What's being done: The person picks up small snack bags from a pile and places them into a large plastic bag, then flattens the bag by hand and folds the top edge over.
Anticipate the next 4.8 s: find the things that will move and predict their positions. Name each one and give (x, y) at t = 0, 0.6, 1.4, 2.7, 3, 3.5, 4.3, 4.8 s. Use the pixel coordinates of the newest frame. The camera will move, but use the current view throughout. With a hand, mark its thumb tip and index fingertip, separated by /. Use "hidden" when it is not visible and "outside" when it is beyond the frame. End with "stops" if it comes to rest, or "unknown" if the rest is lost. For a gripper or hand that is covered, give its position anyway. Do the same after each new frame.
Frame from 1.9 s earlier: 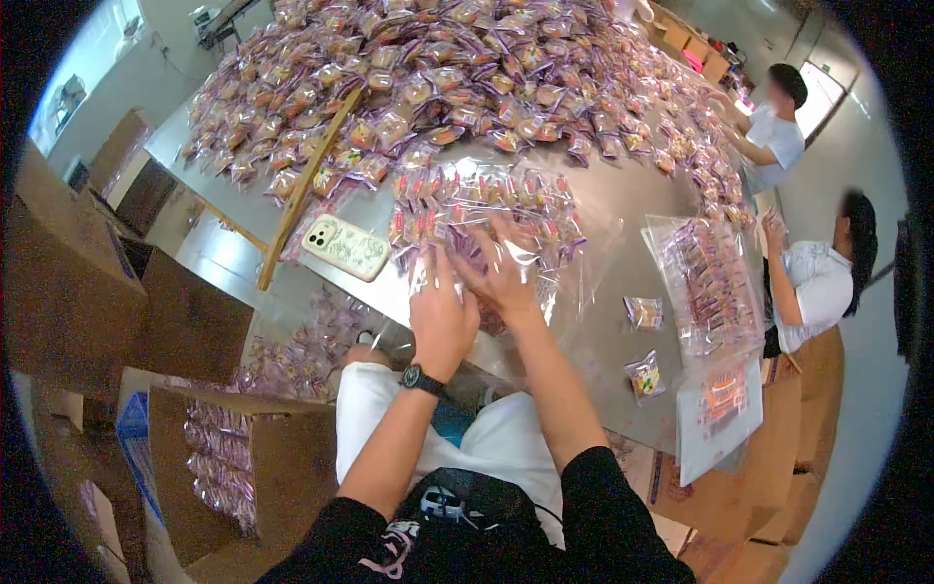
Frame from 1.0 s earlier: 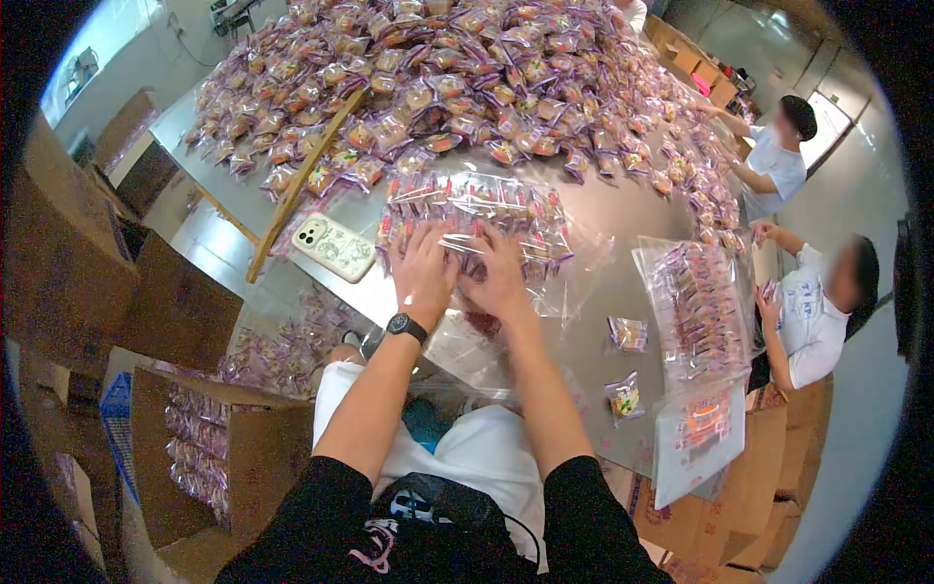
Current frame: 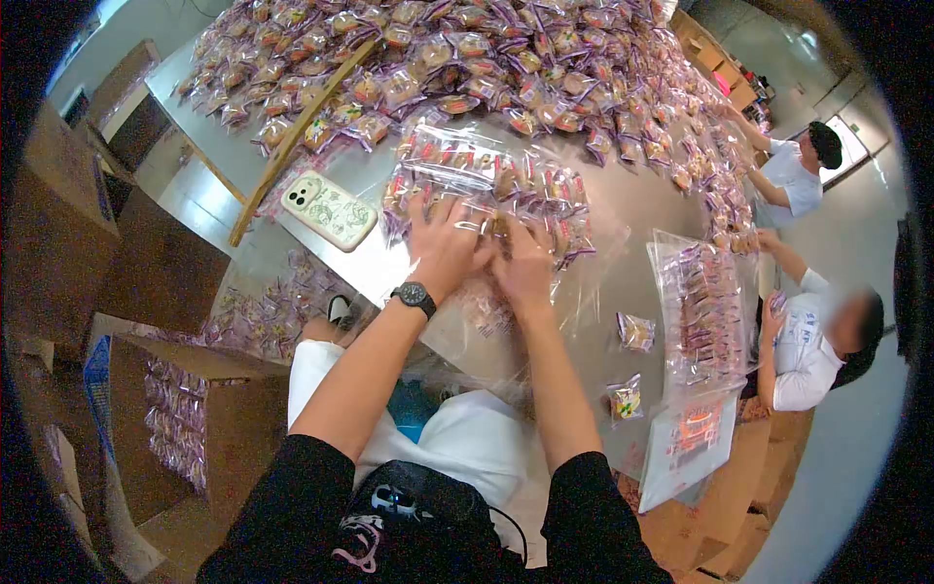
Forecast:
left hand: (489, 244)/(483, 211) (483, 229)/(487, 205) (448, 235)/(462, 196) (490, 239)/(498, 201) (490, 231)/(494, 206) (468, 232)/(488, 192) (473, 240)/(488, 203) (470, 276)/(491, 244)
right hand: (495, 240)/(506, 217) (506, 232)/(511, 212) (470, 240)/(480, 205) (515, 246)/(528, 207) (508, 240)/(517, 207) (491, 239)/(508, 198) (502, 249)/(526, 210) (507, 268)/(520, 225)

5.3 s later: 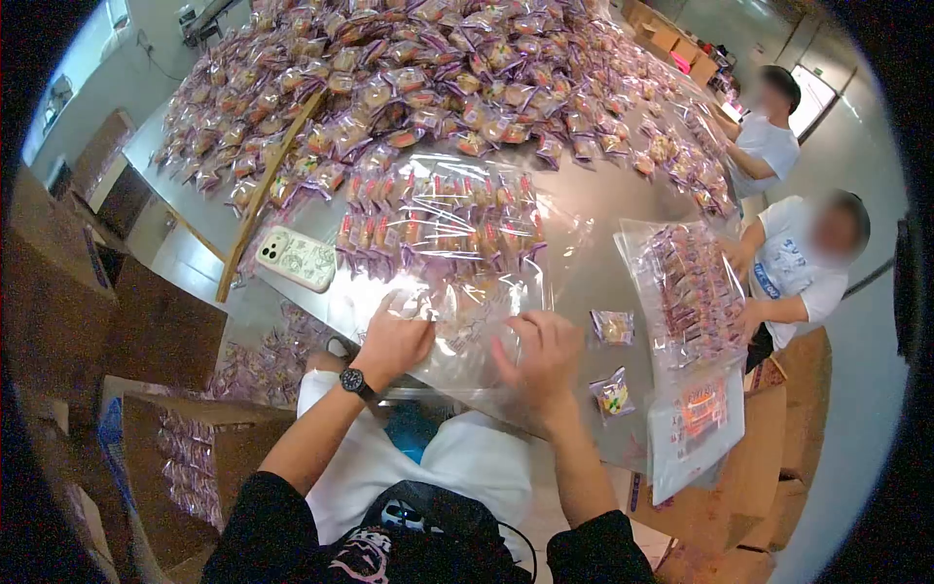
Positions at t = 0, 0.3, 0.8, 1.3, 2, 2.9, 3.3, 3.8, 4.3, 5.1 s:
left hand: (429, 322)/(435, 300) (419, 316)/(420, 271) (410, 268)/(401, 229) (411, 265)/(406, 240) (388, 269)/(386, 259) (413, 257)/(411, 241) (417, 282)/(415, 247) (503, 284)/(514, 254) (532, 268)/(537, 242) (532, 272)/(539, 241)
right hand: (502, 336)/(513, 309) (442, 341)/(447, 304) (415, 257)/(440, 230) (425, 262)/(427, 234) (403, 259)/(411, 225) (428, 261)/(421, 240) (437, 329)/(431, 302) (534, 290)/(549, 267) (549, 279)/(553, 275) (556, 217)/(562, 216)

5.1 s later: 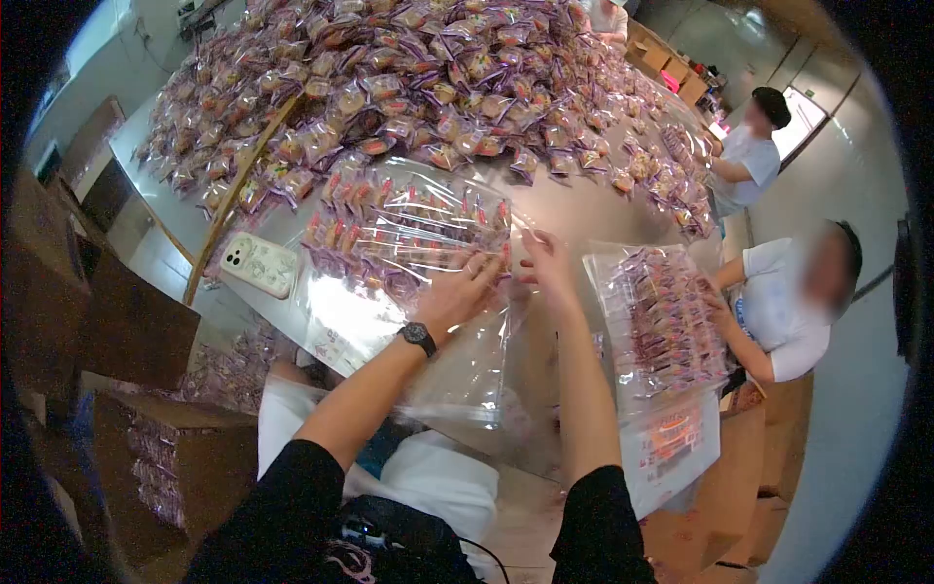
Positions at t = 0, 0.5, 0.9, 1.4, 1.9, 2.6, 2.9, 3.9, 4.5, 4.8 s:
large clear plastic bag with rows of snack packets: (409, 260) (404, 258) (403, 259) (394, 265) (391, 272) (396, 269) (396, 267) (396, 259) (393, 263) (393, 252)
left hand: (495, 291)/(503, 259) (488, 288)/(500, 262) (483, 293)/(491, 280) (412, 317)/(429, 286) (375, 286)/(367, 258) (363, 265)/(363, 234) (363, 261)/(368, 231) (368, 259)/(376, 231) (387, 258)/(391, 222) (390, 263)/(395, 242)
right hand: (523, 235)/(531, 233) (506, 208)/(506, 218) (509, 210)/(510, 219) (474, 301)/(482, 277) (387, 322)/(409, 278) (380, 265)/(414, 249) (379, 266)/(396, 241) (411, 262)/(399, 233) (395, 270)/(406, 214) (408, 259)/(418, 229)

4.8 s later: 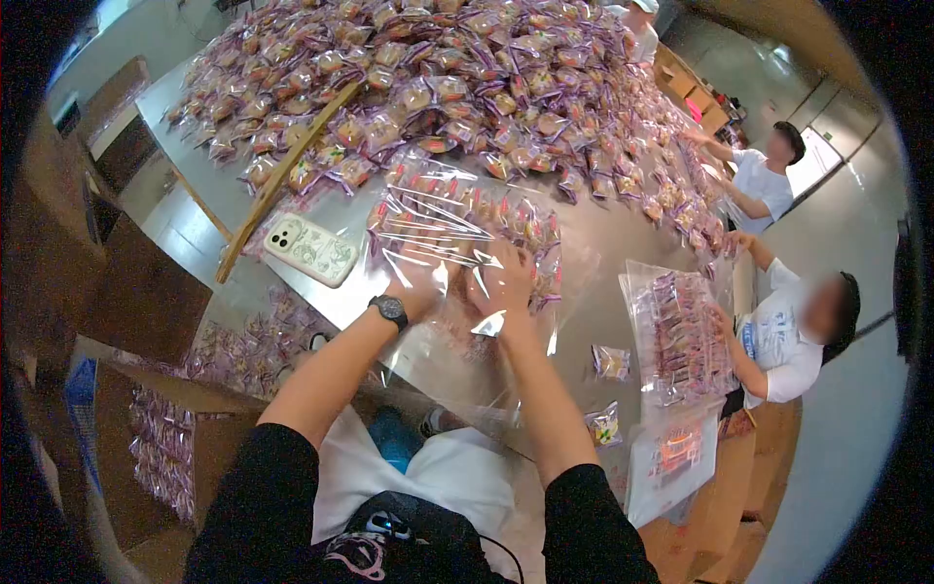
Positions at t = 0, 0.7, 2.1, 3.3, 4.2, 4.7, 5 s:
large clear plastic bag with rows of snack packets: (460, 255) (459, 265) (458, 257) (454, 255) (460, 275) (449, 293) (451, 290)
left hand: (457, 266)/(466, 246) (428, 267)/(445, 232) (403, 247)/(422, 217) (427, 265)/(446, 222) (405, 327)/(413, 289) (427, 390)/(453, 366) (495, 347)/(511, 313)
right hand: (470, 264)/(485, 236) (449, 267)/(464, 235) (432, 246)/(443, 224) (454, 266)/(466, 233) (469, 338)/(478, 309) (528, 376)/(546, 363) (524, 372)/(529, 362)

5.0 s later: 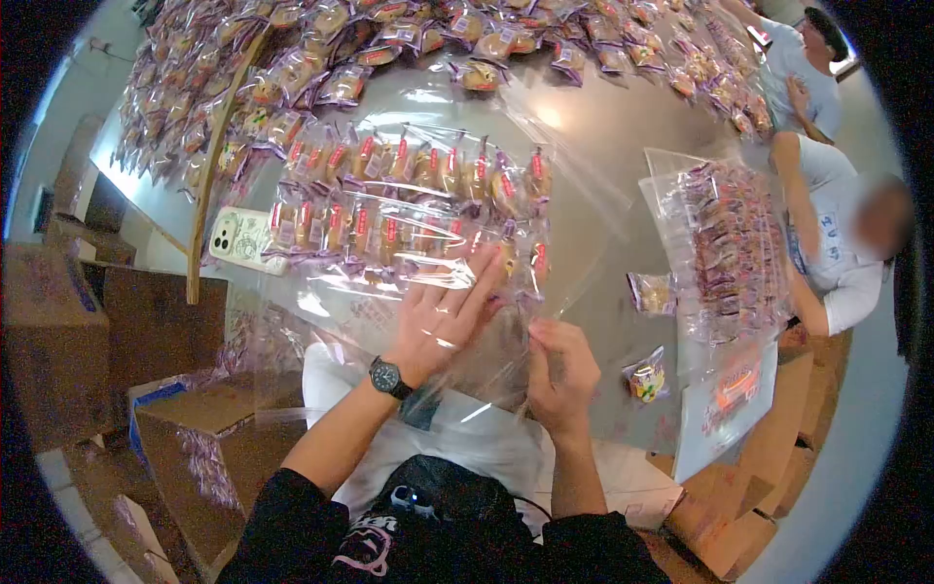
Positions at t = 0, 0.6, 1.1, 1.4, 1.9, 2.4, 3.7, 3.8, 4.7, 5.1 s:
large clear plastic bag with rows of snack packets: (410, 248) (403, 239) (393, 258) (355, 323) (408, 246) (423, 240) (412, 269) (421, 257) (440, 213) (442, 208)
left hand: (489, 307)/(500, 262) (497, 294)/(505, 246) (450, 394)/(455, 379) (344, 357)/(338, 317) (414, 196)/(415, 144) (418, 200)/(417, 148) (456, 353)/(460, 336) (467, 331)/(460, 295) (501, 236)/(485, 176) (512, 222)/(483, 148)
right hand: (528, 342)/(531, 332) (527, 356)/(532, 340) (464, 472)/(456, 472) (535, 345)/(539, 289) (466, 178)/(491, 141) (419, 448)/(417, 403) (463, 238)/(491, 194) (466, 233)/(494, 183) (493, 180)/(501, 147) (475, 166)/(492, 125)

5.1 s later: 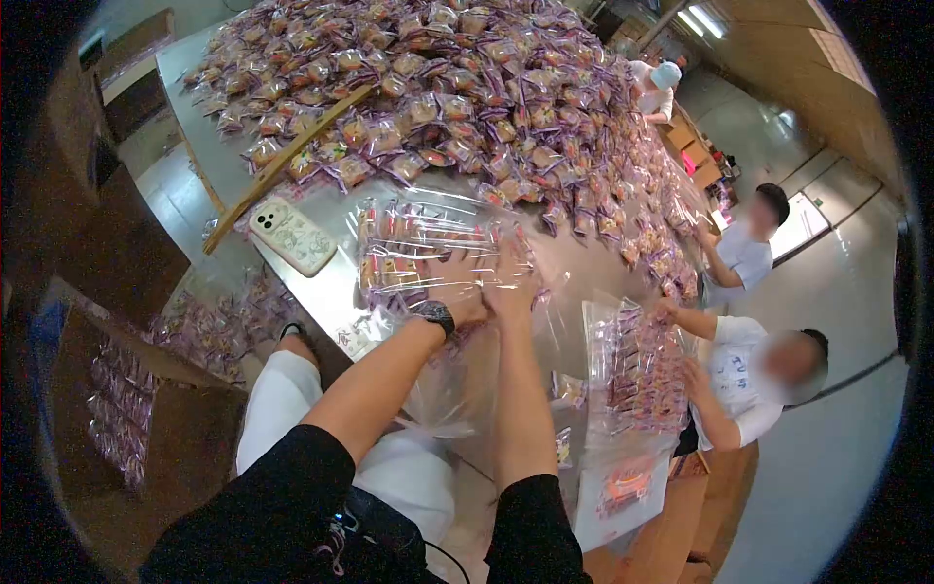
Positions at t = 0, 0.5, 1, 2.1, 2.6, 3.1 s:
left hand: (490, 309)/(489, 255) (489, 285)/(488, 247) (492, 292)/(500, 257) (460, 315)/(475, 277) (433, 366)/(447, 323) (426, 371)/(437, 332)
right hand: (482, 264)/(499, 243) (485, 246)/(503, 230) (487, 262)/(507, 238) (487, 342)/(498, 308) (506, 356)/(518, 328) (492, 383)/(504, 348)

